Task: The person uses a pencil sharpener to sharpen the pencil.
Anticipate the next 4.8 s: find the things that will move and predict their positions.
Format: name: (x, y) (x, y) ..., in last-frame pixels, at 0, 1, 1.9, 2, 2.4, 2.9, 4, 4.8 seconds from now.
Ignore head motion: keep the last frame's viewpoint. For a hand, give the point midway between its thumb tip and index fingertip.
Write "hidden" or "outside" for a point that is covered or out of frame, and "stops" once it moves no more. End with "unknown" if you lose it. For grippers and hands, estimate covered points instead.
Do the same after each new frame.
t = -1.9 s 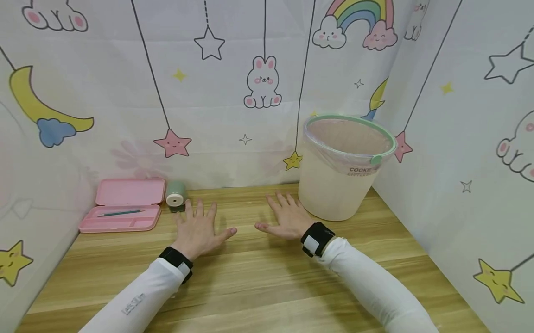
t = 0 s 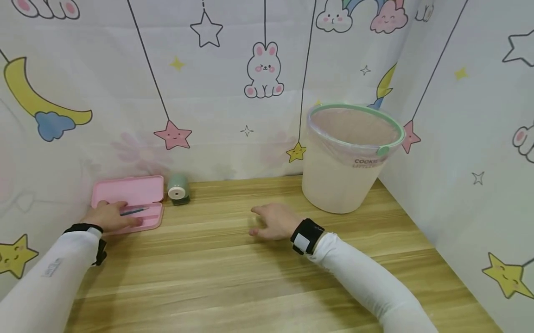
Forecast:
pink pencil case: (126, 203) hidden (129, 217) (129, 217) (132, 222) (136, 227) (149, 237) (184, 238)
teal pencil: (127, 212) hidden (129, 226) (129, 226) (133, 230) (143, 232) (161, 239) (194, 243)
right hand: (247, 219) (245, 225) (233, 232) (233, 232) (234, 233) (232, 234) (224, 236) (218, 235)

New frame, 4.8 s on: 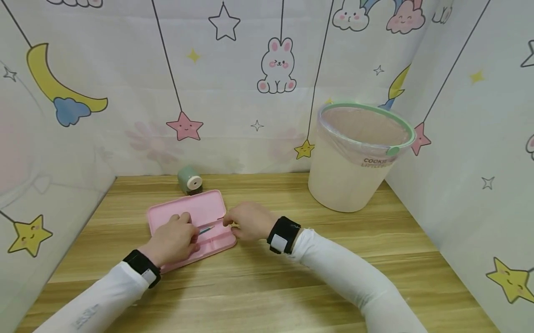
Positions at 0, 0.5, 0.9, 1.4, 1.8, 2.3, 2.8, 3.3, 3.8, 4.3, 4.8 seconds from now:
pink pencil case: (192, 228) (212, 227) (222, 227) (233, 225) stops
teal pencil: (201, 232) (220, 234) (230, 233) (237, 235) (235, 239) (235, 236) (240, 222) (241, 215) (231, 215) (226, 213) (222, 218)
left hand: (194, 246) (211, 245) (221, 242) (231, 237) (232, 235) (231, 236) (235, 231) (234, 221) (224, 223) (218, 222) (214, 224)
right hand: (224, 226) (227, 229) (238, 232) (247, 232) (250, 233) (251, 233) (254, 222) (252, 214) (241, 212) (235, 208) (220, 179)

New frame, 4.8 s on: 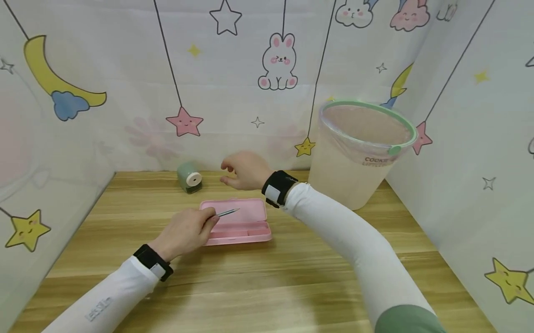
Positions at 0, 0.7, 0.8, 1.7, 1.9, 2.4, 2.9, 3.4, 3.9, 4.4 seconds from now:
green pencil sharpener: (189, 178) (189, 178) (188, 176) (184, 178) (183, 180) (188, 180) (195, 175) (202, 174) (210, 177) (220, 175)
right hand: (219, 176) (192, 170) (188, 170) (174, 176) (174, 177) (180, 176) (187, 170) (192, 170) (201, 174) (210, 172)

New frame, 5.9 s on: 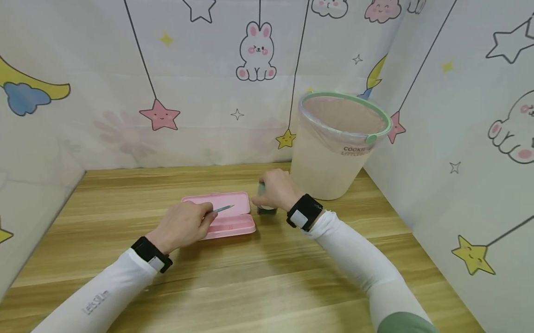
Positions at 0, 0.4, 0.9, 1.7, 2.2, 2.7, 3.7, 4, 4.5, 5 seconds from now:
teal pencil: (218, 210) (220, 210) (220, 210) (216, 203) (230, 208) (239, 211) (249, 206) (251, 207) (252, 206) (255, 206)
green pencil sharpener: (266, 199) (268, 208) stops
left hand: (208, 217) (211, 217) (211, 217) (207, 210) (222, 213) (228, 214) (236, 209) (239, 209) (240, 206) (246, 204)
right hand: (253, 191) (259, 199) (255, 202) (260, 210) (263, 213) stops

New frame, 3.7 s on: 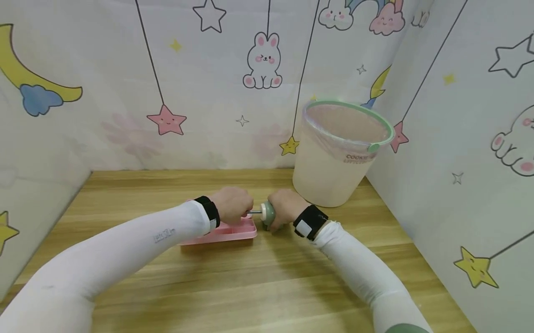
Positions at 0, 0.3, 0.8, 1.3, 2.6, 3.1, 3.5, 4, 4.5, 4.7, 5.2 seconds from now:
left hand: (239, 215) (242, 214) (243, 211) (248, 209) (275, 217) stops
right hand: (267, 220) (268, 221) (267, 220) (267, 219) (288, 203) (288, 203) (287, 203) (289, 212) (291, 214) (290, 217) (288, 221)

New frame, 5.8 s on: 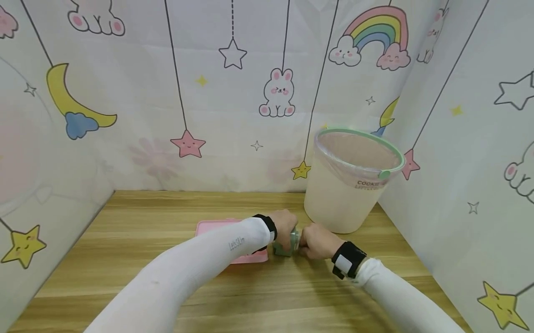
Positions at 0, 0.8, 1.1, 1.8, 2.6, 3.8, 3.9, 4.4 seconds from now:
right hand: (300, 249) (303, 251) (303, 250) (302, 243) (300, 235) (300, 228) (299, 229) (297, 241)

